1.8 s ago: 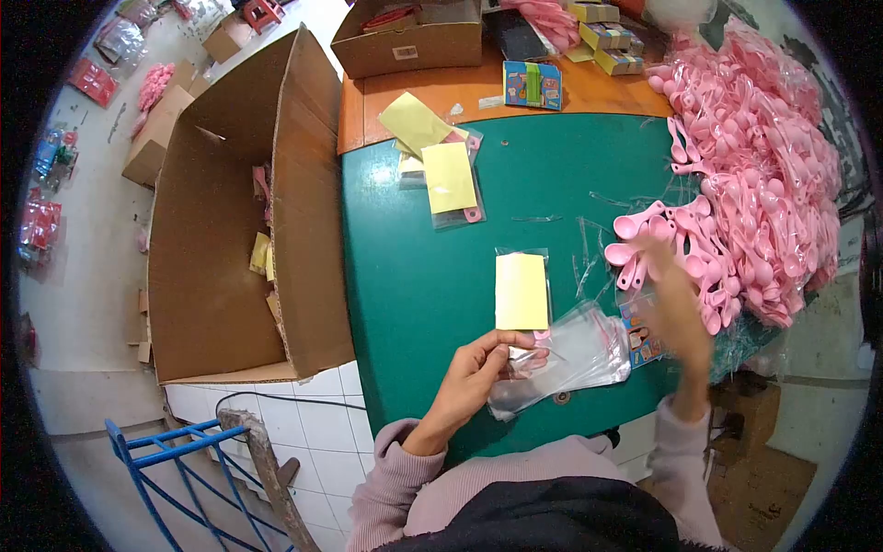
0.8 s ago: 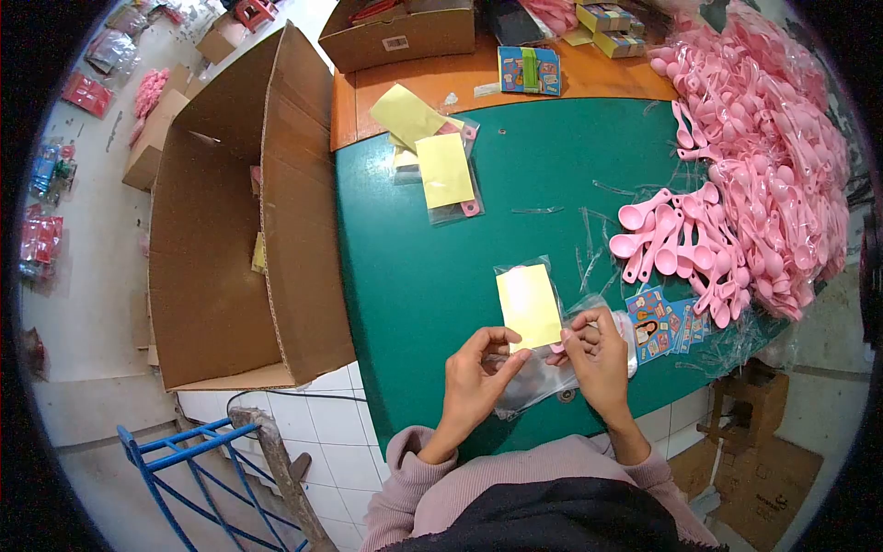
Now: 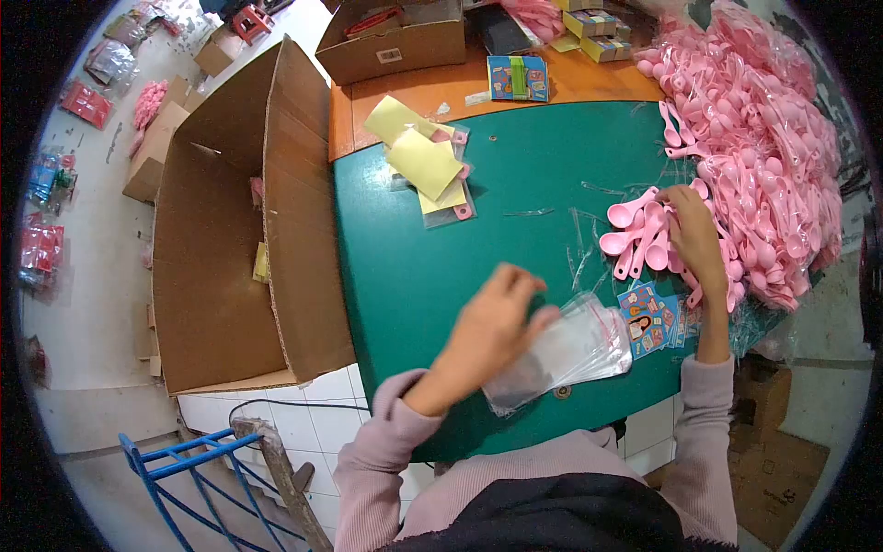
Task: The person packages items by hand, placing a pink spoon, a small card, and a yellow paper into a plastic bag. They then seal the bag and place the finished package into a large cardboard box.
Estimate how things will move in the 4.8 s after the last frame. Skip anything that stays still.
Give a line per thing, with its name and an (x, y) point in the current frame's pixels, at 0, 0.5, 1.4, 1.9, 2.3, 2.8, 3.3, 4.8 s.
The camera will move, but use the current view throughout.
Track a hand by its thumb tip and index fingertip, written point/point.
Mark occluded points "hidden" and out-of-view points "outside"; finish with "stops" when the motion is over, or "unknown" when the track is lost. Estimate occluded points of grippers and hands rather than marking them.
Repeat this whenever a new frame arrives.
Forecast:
pink spoon: hidden (666, 201) (653, 238) (620, 275) (602, 293) (571, 331) (528, 352) (557, 376)
clear plastic bag: (559, 355) (559, 352) (550, 349) (551, 348) (548, 349) (546, 356) (546, 334) (550, 357)
picture card with yellow back: hidden hidden hidden (644, 321) (644, 321) hidden hidden (578, 348)
left hand: (546, 314)/(540, 285) (556, 321)/(554, 302) (558, 308)/(554, 305) (566, 321)/(558, 305) (559, 318)/(556, 299) (576, 327)/(584, 306) (554, 299)/(569, 312) (579, 358)/(575, 292)
right hand: (669, 211)/(665, 196) (648, 218)/(661, 210) (694, 228)/(692, 212) (664, 254)/(667, 248) (646, 269)/(649, 268) (599, 297)/(605, 287) (611, 374)/(580, 331) (589, 363)/(600, 347)

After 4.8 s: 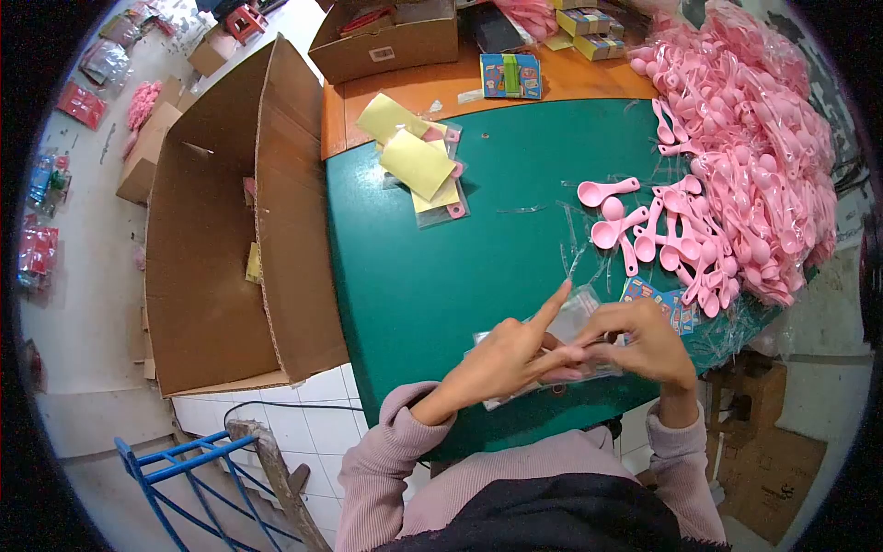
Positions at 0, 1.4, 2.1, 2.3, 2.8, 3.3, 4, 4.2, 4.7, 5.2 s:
pink spoon: (552, 373) (557, 297) (541, 321) (539, 321) (543, 319) (542, 329) (513, 284) (470, 229) stops
clear plastic bag: (545, 353) (532, 279) (523, 290) (520, 289) (520, 288) (518, 291) (482, 251) (439, 206) stops
picture card with yellow back: (573, 345) (528, 262) (521, 277) (518, 278) (517, 278) (516, 282) (478, 244) (436, 199) stops
pink spoon: (618, 226) (618, 226) (618, 226) (618, 226) (618, 226) (618, 226) (618, 226) (618, 226) (611, 257) (598, 299)
left hand: (574, 355)/(569, 288) (518, 353)/(506, 312) (517, 339)/(528, 331) (513, 338)/(525, 331) (508, 342)/(505, 321) (511, 335)/(502, 331) (474, 297)/(462, 248) (499, 283)/(491, 238) (550, 305)/(552, 285) (533, 306)/(543, 284)
right hand: (584, 360)/(595, 343) (545, 364)/(545, 349) (640, 220)/(641, 208) (597, 308)/(599, 270) (549, 334)/(553, 321) (547, 322)/(551, 317) (622, 247)/(615, 229) (639, 224)/(635, 209) (695, 212)/(699, 208) (618, 295)/(630, 274)

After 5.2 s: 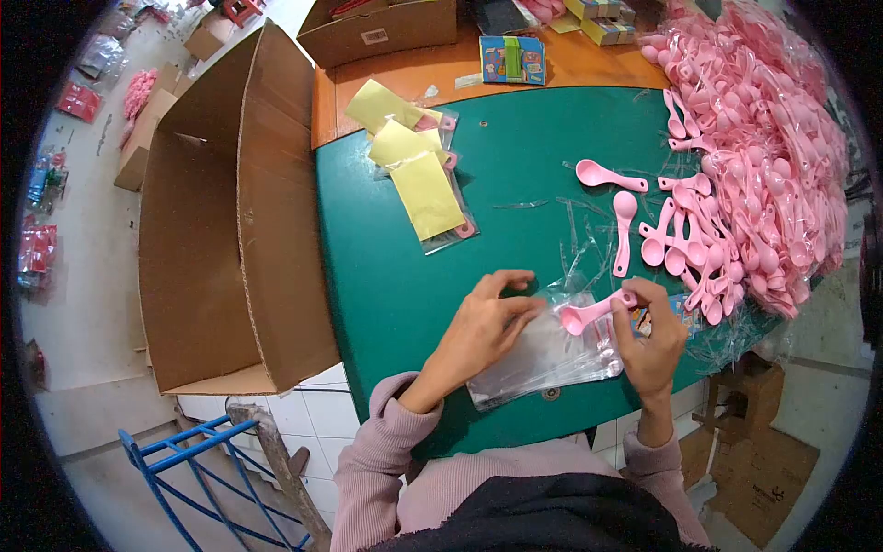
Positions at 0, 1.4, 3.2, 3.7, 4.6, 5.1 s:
pink spoon: (596, 310) (533, 331) (519, 354) (516, 350) (542, 289) (514, 349)
clear plastic bag: (542, 345) (539, 321) (537, 336) (526, 337) (548, 281) (499, 320)
picture card with yellow back: (642, 317) (642, 317) (563, 324) (545, 323) (542, 272) (498, 301)
left hand: (528, 310)/(540, 288) (531, 311)/(550, 314) (532, 327)/(535, 328) (535, 322)/(535, 274) (489, 315)/(459, 265) (478, 374)/(464, 331)
right hand: (618, 304)/(632, 284) (709, 281)/(682, 258) (682, 151)/(680, 123) (553, 325)/(549, 305) (572, 291)/(577, 276) (524, 383)/(520, 358)

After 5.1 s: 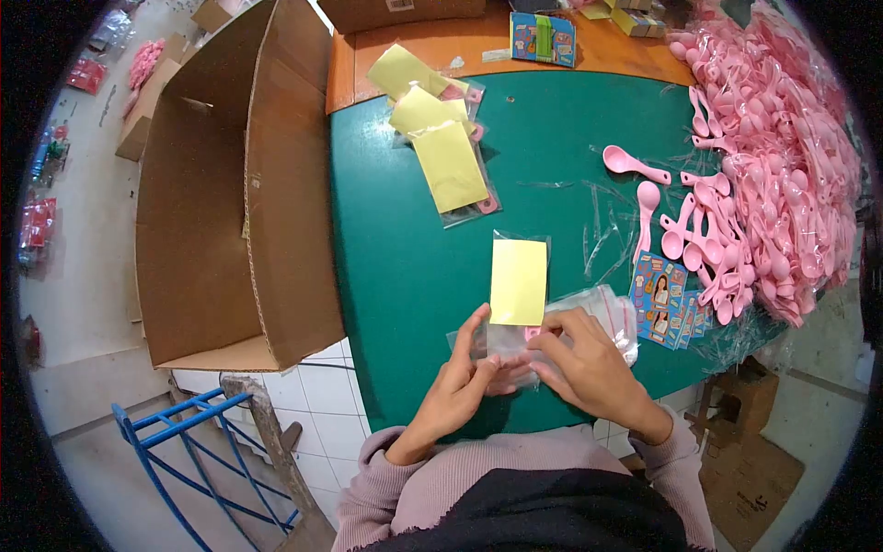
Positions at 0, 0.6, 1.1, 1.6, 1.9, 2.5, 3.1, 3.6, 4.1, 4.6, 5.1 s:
pink spoon: (533, 333) (536, 333) (605, 188) (605, 188) (605, 188) hidden hidden hidden (557, 364) (549, 370) (548, 367)
clear plastic bag: (517, 301) (519, 301) (607, 225) (607, 225) (607, 225) (566, 338) (586, 356) (546, 337) (536, 337) (527, 325) (528, 324)
picture card with yellow back: (517, 282) (519, 283) (608, 236) (608, 236) (608, 236) hidden hidden hidden (535, 315) stops
left hand: (494, 357)/(481, 311) (486, 363)/(481, 317) (502, 355)/(518, 333) (540, 339)/(551, 322) (546, 362)/(554, 339) (551, 342)/(563, 316) (561, 364)/(589, 346) (555, 331)/(583, 307) (519, 391)/(511, 375) (515, 380)/(509, 375) (506, 373)/(500, 369)
right hand: (541, 368)/(540, 342) (509, 388)/(512, 375) (682, 236)/(686, 224) (653, 217)/(658, 195) (640, 178)/(638, 150) (602, 381)/(623, 341) (640, 393)/(623, 369) (667, 277)/(670, 217) (564, 382)/(565, 372) (553, 368)/(557, 359) (550, 361)/(557, 341)

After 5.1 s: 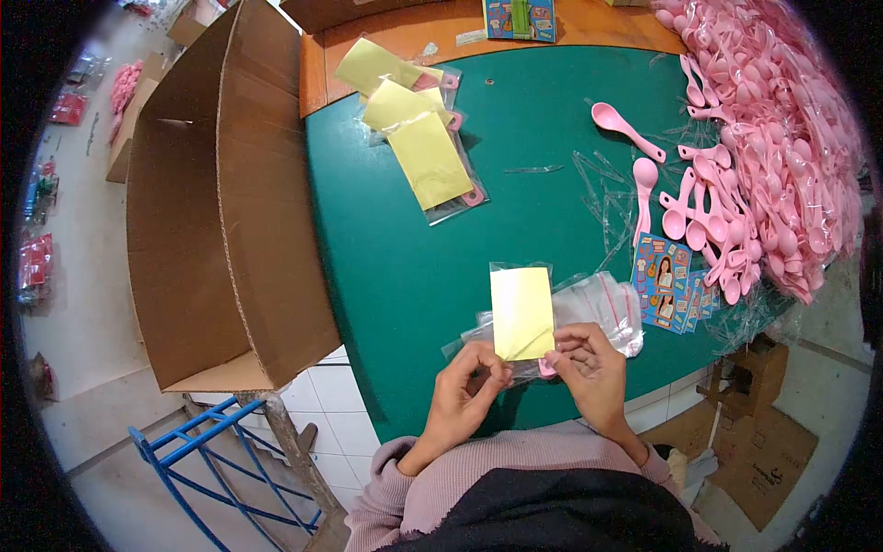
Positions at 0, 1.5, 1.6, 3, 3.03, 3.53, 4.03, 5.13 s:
pink spoon: (546, 366) (511, 104) stops
clear plastic bag: (523, 322) (477, 83) stops
picture card with yellow back: (523, 313) (472, 78) stops
pink spoon: (644, 196) (644, 196) (644, 196) (605, 259) (602, 262) (574, 299) (529, 345) (534, 344)
clear plastic bag: hidden (567, 334) (567, 335) (553, 322) (553, 322) (555, 325) (554, 343) (558, 338)
left hand: (505, 372)/(498, 369) (549, 313)/(548, 299) (550, 312)/(550, 294) (540, 293)/(538, 265) (541, 292)/(539, 264) (555, 300)/(568, 310) (554, 314)/(581, 316) (567, 309)/(586, 312)
right hand: (550, 356)/(557, 335) (714, 198)/(704, 174) (708, 199)/(706, 174) (656, 242)/(653, 239) (657, 242)/(653, 238) (625, 271)/(625, 254) (724, 185)/(723, 160) (711, 276)/(706, 248)

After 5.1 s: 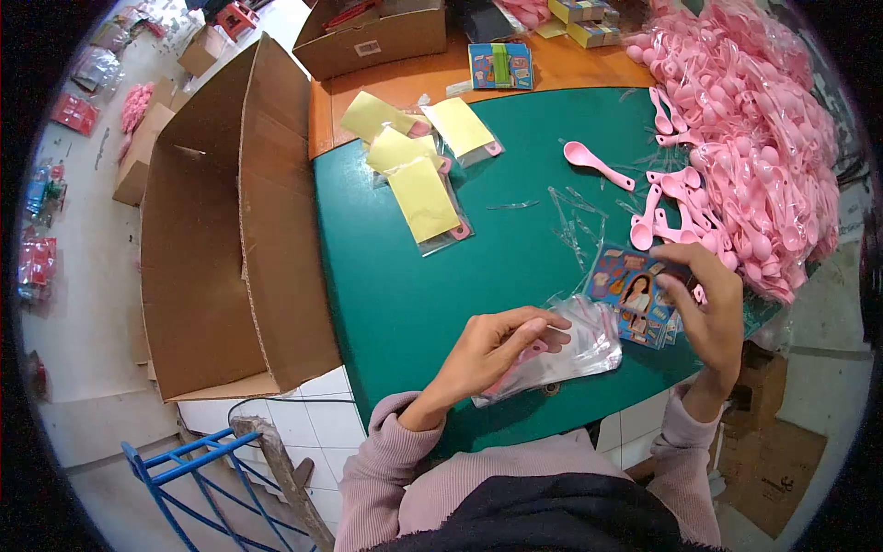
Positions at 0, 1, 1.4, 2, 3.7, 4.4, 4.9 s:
pink spoon: (517, 359) (547, 340) (557, 285) (532, 279) (529, 328) (546, 337) (542, 344)
clear plastic bag: (535, 348) (549, 329) (568, 285) (514, 253) (509, 296) (518, 305) (512, 310)
picture card with yellow back: (629, 280) (558, 322) (564, 274) (515, 232) (510, 278) (515, 295) (509, 303)
left hand: (541, 320)/(560, 325) (509, 348)/(503, 280) (507, 327)/(492, 281) (469, 342)/(460, 309) (488, 344)/(515, 338) (509, 361)/(504, 349) (509, 360)/(491, 347)
right hand: (670, 279)/(661, 254) (597, 324)/(598, 302) (591, 296)/(601, 288) (511, 339)/(508, 319) (675, 187)/(678, 168) (550, 353)/(553, 342) (545, 339)/(554, 332)

